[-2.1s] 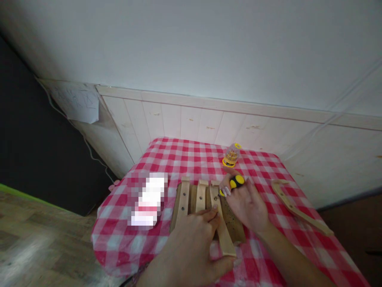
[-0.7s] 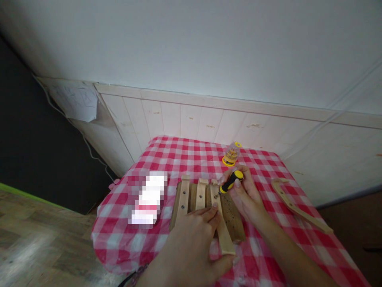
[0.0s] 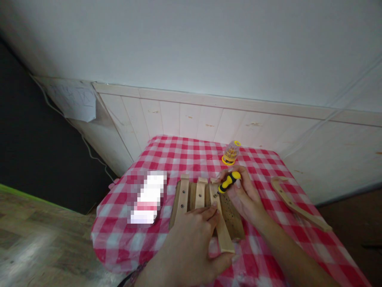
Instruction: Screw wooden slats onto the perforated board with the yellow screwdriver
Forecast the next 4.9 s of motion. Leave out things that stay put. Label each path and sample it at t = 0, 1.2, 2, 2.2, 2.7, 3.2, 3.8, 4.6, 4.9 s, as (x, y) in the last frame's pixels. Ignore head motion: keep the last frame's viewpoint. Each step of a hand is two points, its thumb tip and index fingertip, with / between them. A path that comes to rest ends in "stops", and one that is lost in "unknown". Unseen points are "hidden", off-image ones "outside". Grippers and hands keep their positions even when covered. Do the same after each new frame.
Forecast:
left hand: (236, 256)/(221, 226) (238, 254)/(223, 228) (237, 258)/(220, 232) (236, 255)/(221, 230) (236, 256)/(222, 229) (236, 256)/(220, 235) stops
right hand: (234, 179)/(229, 174) (239, 173)/(229, 173) (235, 178)/(227, 175) (235, 177)/(231, 172) (236, 178)/(232, 173) (242, 173)/(229, 174) (245, 172)/(224, 171) (241, 173)/(225, 171) (231, 182)/(232, 178)

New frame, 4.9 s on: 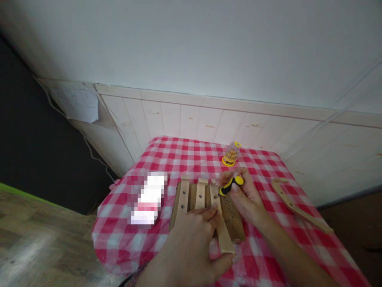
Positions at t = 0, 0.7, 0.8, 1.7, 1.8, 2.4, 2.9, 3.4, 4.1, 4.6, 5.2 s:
left hand: (237, 256)/(222, 234) (236, 257)/(221, 230) (235, 256)/(221, 232) (235, 255)/(222, 229) (236, 255)/(223, 232) (236, 256)/(220, 229) (236, 256)/(223, 232) (237, 259)/(224, 224) (237, 260)/(225, 225) (236, 259)/(224, 223) (236, 259)/(224, 221)
right hand: (231, 183)/(232, 179) (234, 180)/(237, 180) (243, 176)/(236, 175) (243, 174)/(221, 175) (239, 178)/(222, 181) (245, 177)/(232, 176) (233, 181)/(232, 181) (241, 175)/(226, 182) (240, 177)/(223, 181) (243, 176)/(226, 176) (229, 182)/(233, 180)

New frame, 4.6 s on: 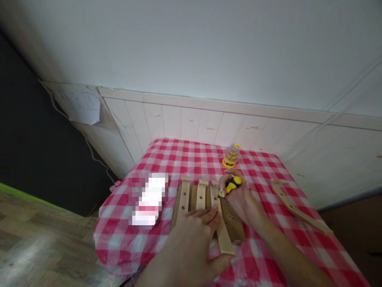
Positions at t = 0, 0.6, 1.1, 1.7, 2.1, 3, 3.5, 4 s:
right hand: (243, 177)/(226, 177) (230, 183)/(234, 182) (232, 185)/(224, 182) (237, 180)/(219, 183) (230, 187)/(228, 184) (232, 188)/(228, 186) (234, 184)/(223, 180) (223, 189)/(225, 188)

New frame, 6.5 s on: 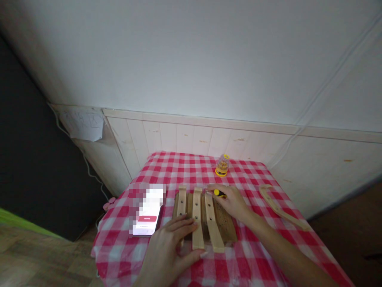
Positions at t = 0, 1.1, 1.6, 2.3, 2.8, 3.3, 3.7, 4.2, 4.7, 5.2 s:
yellow and black screwdriver: (220, 193) (254, 186) (238, 198) (240, 194) (241, 192) (241, 192) (253, 188) (255, 200) (238, 210) (226, 214)
small metal screw: hidden hidden hidden hidden hidden hidden (243, 183) (237, 194) (215, 209) (214, 211)
left hand: (202, 248)/(199, 225) (204, 269)/(207, 266) unknown
right hand: (210, 191)/(204, 191) (247, 182)/(244, 180) (236, 196)/(229, 190) (237, 193)/(233, 190) (238, 192)/(234, 189) (238, 191)/(232, 187) (247, 186)/(241, 180) (246, 195)/(236, 191) (218, 207)/(214, 203) (223, 207)/(215, 212)

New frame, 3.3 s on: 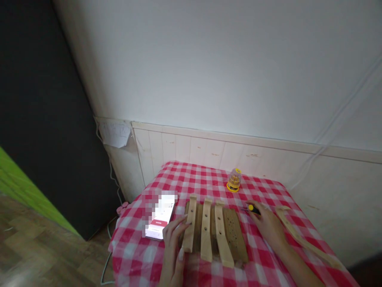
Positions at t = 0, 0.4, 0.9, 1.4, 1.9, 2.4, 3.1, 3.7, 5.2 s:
yellow and black screwdriver: (254, 210) (267, 206) (266, 217) (247, 222) (236, 229) (232, 241) (233, 240) (236, 243) (231, 208)
small metal screw: hidden (255, 200) (248, 208) (224, 219) (223, 224) (220, 233) (220, 232) (220, 231) (222, 228)
left hand: (181, 246)/(185, 223) (174, 245)/(182, 230) (203, 223)/(210, 221) (224, 215)/(226, 229) (230, 248)/(218, 227) outside/(226, 237) (238, 283)/(228, 240) (228, 267)/(227, 241) (226, 269)/(225, 238)
right hand: (250, 209)/(244, 203) (259, 203)/(254, 196) (257, 211)/(247, 205) (227, 216)/(223, 213) (233, 221)/(225, 225) (232, 230)/(220, 233) (234, 234)/(218, 231) (232, 239)/(214, 224) (240, 200)/(227, 209)

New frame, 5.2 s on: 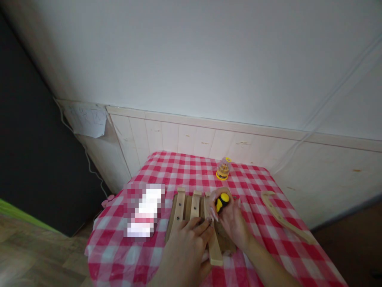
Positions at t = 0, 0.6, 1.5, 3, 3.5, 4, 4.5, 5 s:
yellow and black screwdriver: (222, 203) (221, 207) (221, 209) (220, 213) (220, 207) (220, 204) (222, 208) (217, 213)
left hand: (215, 260)/(215, 228) (212, 251)/(219, 232) (212, 252)/(219, 237) (211, 252)/(217, 235) (210, 253)/(217, 235) (209, 253)/(217, 232) (212, 254)/(217, 233) (213, 257)/(216, 234)
right hand: (231, 194)/(217, 203) (226, 205)/(216, 203) (228, 198)/(215, 211) (225, 209)/(213, 215) (224, 204)/(215, 204) (226, 197)/(209, 199) (220, 208)/(216, 204) (222, 210)/(209, 209)

